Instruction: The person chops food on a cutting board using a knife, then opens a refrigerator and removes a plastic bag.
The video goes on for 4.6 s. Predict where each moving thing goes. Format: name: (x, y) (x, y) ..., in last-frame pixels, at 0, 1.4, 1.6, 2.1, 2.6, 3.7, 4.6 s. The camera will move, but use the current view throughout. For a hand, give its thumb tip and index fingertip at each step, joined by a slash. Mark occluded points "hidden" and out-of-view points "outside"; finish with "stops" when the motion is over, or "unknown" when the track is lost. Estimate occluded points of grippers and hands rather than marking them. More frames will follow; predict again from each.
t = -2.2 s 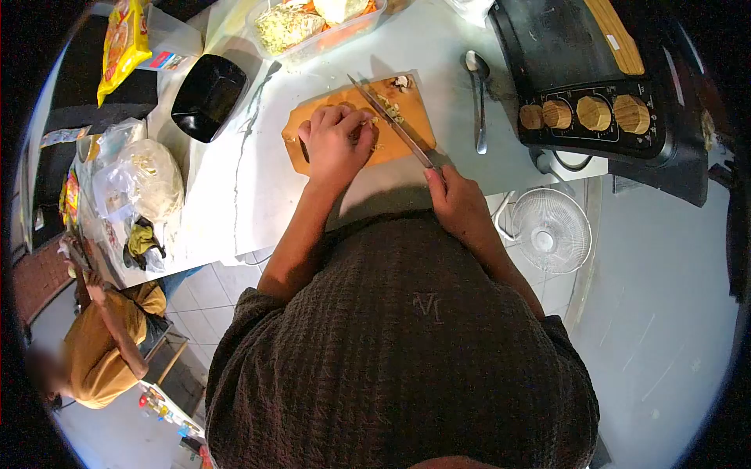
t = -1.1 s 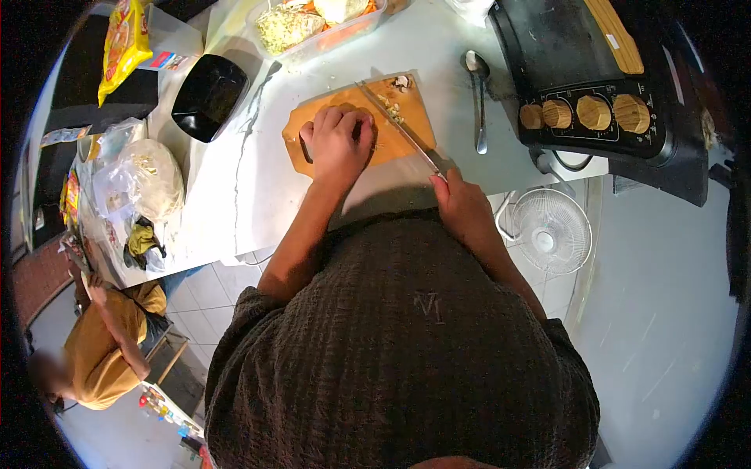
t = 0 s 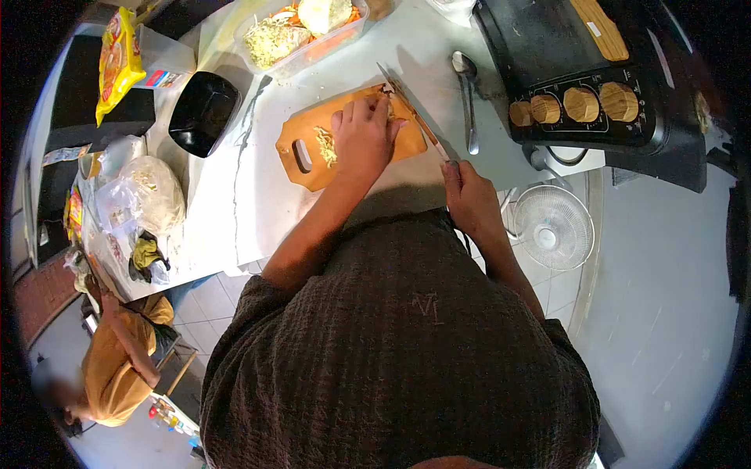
kitchen knife: (419, 121) (418, 116) (414, 118) (399, 128) (396, 128) (377, 145) (388, 138)
pile of shredded pale vegetables: (326, 145) (326, 145) (326, 145) (326, 145) (342, 135) (342, 142) (342, 145)
left hand: (404, 125)/(387, 101) (256, 32)/(249, 27) (256, 34)/(247, 28) (338, 116)/(333, 104) (349, 138)/(348, 125) (345, 141)/(343, 134) (345, 138)/(342, 133)
right hand: (447, 166)/(457, 181) (449, 162)/(457, 172) (446, 162)/(454, 173) (432, 171)/(442, 177) (431, 171)/(441, 179) (414, 181)/(429, 187) (423, 179)/(438, 185)

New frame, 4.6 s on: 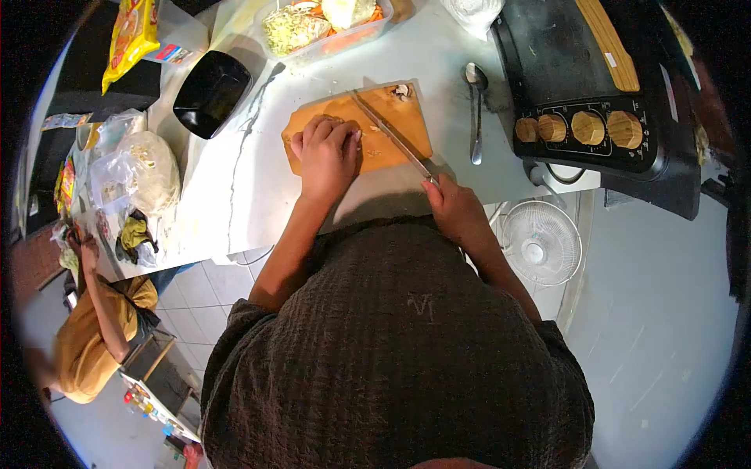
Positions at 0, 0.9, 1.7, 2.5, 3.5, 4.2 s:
kitchen knife: (395, 140) (388, 140) (406, 131) (419, 123) (394, 131) (401, 130)
pile of shredded pale vegetables: (354, 141) (344, 148) (342, 148) (368, 139) (371, 127) (369, 129)
left hand: (354, 135)/(352, 130) (340, 138)/(335, 133) (334, 159)/(319, 152) (370, 147)/(364, 137) (371, 128)/(368, 122) (368, 129)/(365, 122)
right hand: (426, 183)/(440, 191) (429, 178)/(444, 185) (448, 170)/(458, 171) (450, 169)/(456, 174) (429, 172)/(435, 176) (436, 176)/(446, 179)

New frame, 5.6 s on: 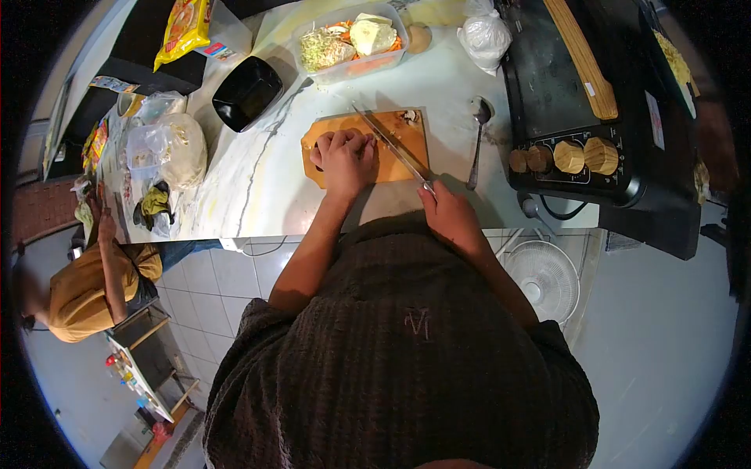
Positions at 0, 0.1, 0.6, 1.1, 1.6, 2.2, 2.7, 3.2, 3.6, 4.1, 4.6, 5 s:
kitchen knife: (394, 149) (394, 150) (393, 148) (394, 151) (392, 147) (404, 153) (417, 148) (414, 144) (417, 144) (429, 144) (424, 146) (420, 147)
pile of shredded pale vegetables: hidden hidden hidden hidden hidden (380, 148) (383, 138) (383, 136) (384, 139) (351, 158) stops
left hand: (370, 144)/(366, 140) (370, 144)/(367, 139) (370, 143)/(368, 139) (370, 146)/(368, 139) (372, 148)/(371, 141) (386, 150)/(380, 142) (378, 147)/(376, 136) (395, 148)/(378, 128) (388, 137)/(383, 135) (356, 102)/(354, 102) (311, 43)/(305, 40) (309, 50)/(305, 42)
right hand: (421, 190)/(431, 196) (423, 191)/(435, 198) (424, 188)/(435, 195) (424, 189)/(434, 194) (422, 188)/(433, 193) (429, 195)/(440, 199) (438, 191)/(448, 197) (438, 189)/(447, 197) (441, 188)/(450, 197) stops

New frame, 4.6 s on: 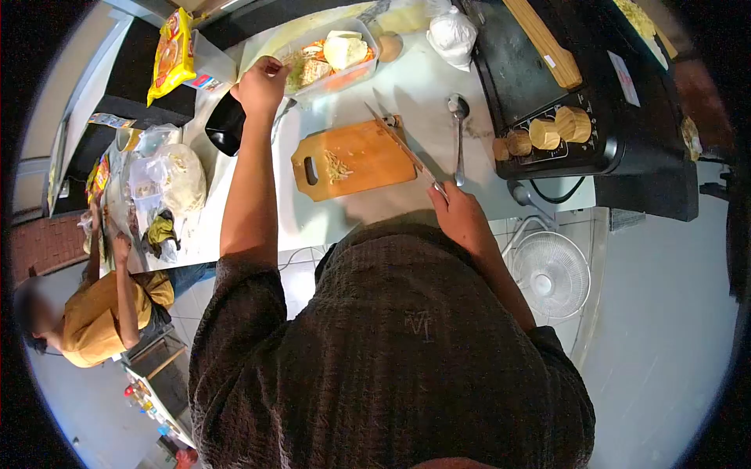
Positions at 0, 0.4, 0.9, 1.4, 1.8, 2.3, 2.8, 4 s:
kitchen knife: (405, 148) (401, 149) (400, 151) (399, 154) (404, 150) (405, 151) (402, 152) (389, 149)
pile of shredded pale vegetables: (336, 168) (336, 168) (337, 172) (340, 165) (360, 146) (363, 144) stops
left hand: (288, 66)/(282, 63) (286, 72)/(282, 65) (341, 183)/(343, 160) (342, 172)/(341, 163) (361, 149)/(355, 142) (371, 154)/(361, 137) (377, 151)/(365, 138) (372, 147)/(368, 141)
right hand: (432, 190)/(443, 199) (429, 189)/(442, 196) (428, 188)/(442, 196) (426, 188)/(439, 196) (430, 187)/(443, 194) (429, 189)/(441, 196) (429, 192)/(441, 198) (416, 188)/(426, 197)

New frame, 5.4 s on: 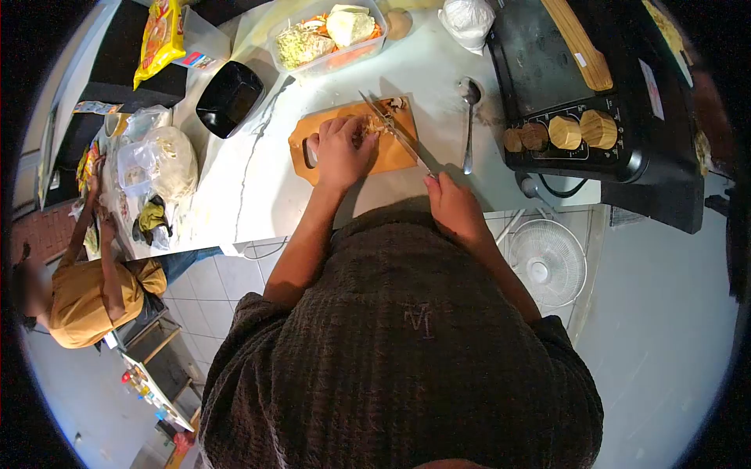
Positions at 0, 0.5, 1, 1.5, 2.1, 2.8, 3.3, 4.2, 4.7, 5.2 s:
left hand: (372, 136)/(365, 120) (369, 133)/(368, 129) (368, 134)/(366, 129) (367, 139)/(365, 126) (360, 132)/(356, 128) (388, 134)/(364, 124) (377, 140)/(368, 130) (371, 138)/(368, 132) (371, 138)/(360, 129) (365, 135)/(361, 130)

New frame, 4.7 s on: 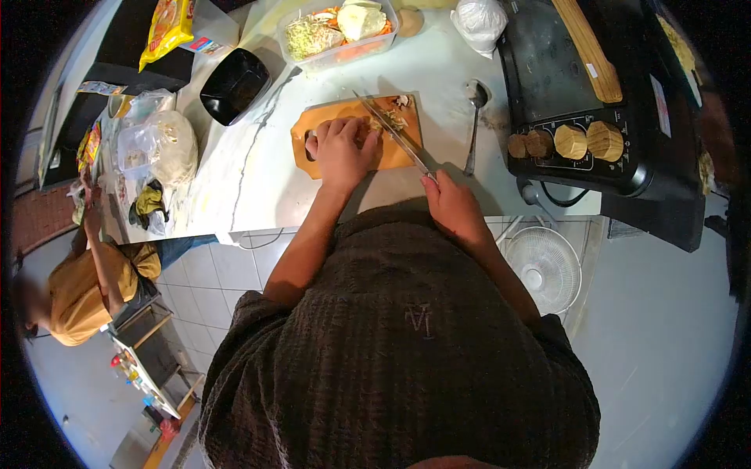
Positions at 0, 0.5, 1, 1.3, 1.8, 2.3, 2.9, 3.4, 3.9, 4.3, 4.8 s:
kitchen knife: (395, 136) (389, 133) (405, 139) (405, 129) (420, 126) (415, 133) (410, 139) (408, 128) (406, 140) stops
pile of shredded pale vegetables: (374, 124) (369, 129) (373, 129) (379, 123) (333, 142) (333, 142) (379, 128) (382, 121) (387, 118) stops
left hand: (374, 134)/(364, 124) (369, 130)/(365, 125) (370, 135)/(369, 128) (375, 136)/(371, 129) (405, 128)/(396, 120) (397, 129)/(395, 121) (389, 133)/(386, 123) (373, 131)/(372, 117) (376, 136)/(381, 117) (380, 145)/(386, 128) (376, 133)/(376, 114)
right hand: (425, 180)/(438, 187) (419, 177)/(432, 182) (430, 180)/(443, 183) (431, 178)/(443, 184) (440, 174)/(449, 181) (436, 178)/(448, 187) (434, 187)/(443, 194) (433, 178)/(443, 184) stops

